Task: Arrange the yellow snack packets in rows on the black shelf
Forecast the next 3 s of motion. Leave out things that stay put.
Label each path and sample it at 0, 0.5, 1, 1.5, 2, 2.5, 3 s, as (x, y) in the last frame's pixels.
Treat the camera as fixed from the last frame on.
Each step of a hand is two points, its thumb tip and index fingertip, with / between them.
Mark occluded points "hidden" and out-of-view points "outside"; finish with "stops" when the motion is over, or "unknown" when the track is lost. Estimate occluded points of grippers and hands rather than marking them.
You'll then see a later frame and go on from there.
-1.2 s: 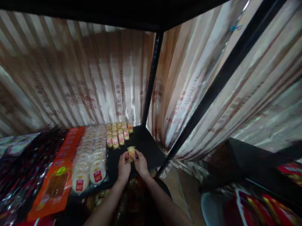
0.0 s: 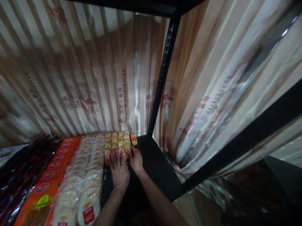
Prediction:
yellow snack packet with red label: (134, 139) (134, 139) (133, 138) (133, 136) (131, 136) stops
left hand: (124, 162)/(122, 151) (127, 160)/(130, 149) (127, 160)/(129, 149) (127, 160)/(130, 149) (127, 161)/(130, 149) (127, 160)/(129, 148) (127, 159)/(126, 148)
right hand: (131, 153)/(130, 146) (137, 147)/(136, 142) (135, 141)/(136, 136) (136, 139)/(136, 137) (133, 140)/(133, 134) (134, 140)/(134, 136) (131, 143)/(132, 137)

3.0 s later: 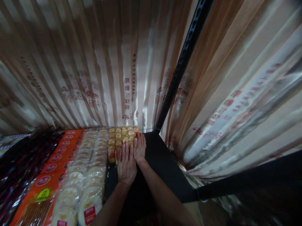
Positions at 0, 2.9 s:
left hand: (132, 158)/(132, 146) outside
right hand: (137, 140)/(138, 134) outside

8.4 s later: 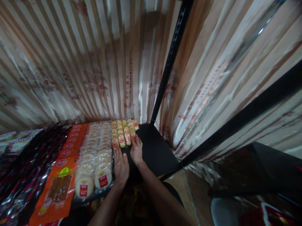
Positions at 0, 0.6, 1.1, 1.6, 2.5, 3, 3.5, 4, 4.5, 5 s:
yellow snack packet with red label: hidden hidden hidden hidden (114, 219) (124, 200) (129, 181) (124, 169) (125, 157) (123, 149)
left hand: (124, 154)/(119, 149) (126, 200)/(130, 188) unknown
right hand: (135, 147)/(131, 137) (132, 189)/(126, 184) (117, 197)/(112, 188) (115, 200)/(110, 189) (120, 223)/(114, 214) (127, 205)/(123, 197) (130, 176)/(130, 176) (122, 170)/(123, 161) (125, 159)/(124, 157) (126, 151)/(124, 145)

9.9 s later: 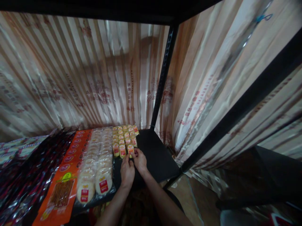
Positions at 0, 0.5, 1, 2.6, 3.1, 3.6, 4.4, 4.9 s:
yellow snack packet with red label: hidden hidden hidden hidden hidden (116, 214) (124, 189) (123, 165)
left hand: (129, 161)/(129, 155) (129, 160)/(130, 153) (129, 161)/(130, 153) (107, 209)/(110, 208) unknown
right hand: (133, 153)/(132, 151) (132, 150)/(132, 147) (131, 152)/(131, 149) (110, 206)/(108, 200) (113, 207)/(110, 199) (127, 224)/(119, 215) (127, 196)/(124, 184) (126, 171)/(125, 164)

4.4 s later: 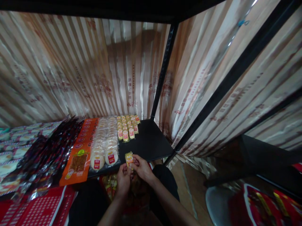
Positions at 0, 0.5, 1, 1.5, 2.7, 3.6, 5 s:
yellow snack packet with red label: (129, 161) (128, 146) (121, 140) stops
left hand: (131, 164)/(130, 164) (129, 159)/(127, 152) (124, 148)/(122, 144) (123, 147)/(121, 144) (126, 146)/(123, 142) (127, 148)/(125, 143) unknown
right hand: (131, 165)/(129, 157) (130, 149)/(129, 145) (124, 143)/(124, 141) (129, 143)/(125, 140) (131, 142)/(127, 135) (136, 142)/(133, 134) (119, 178)/(117, 178)

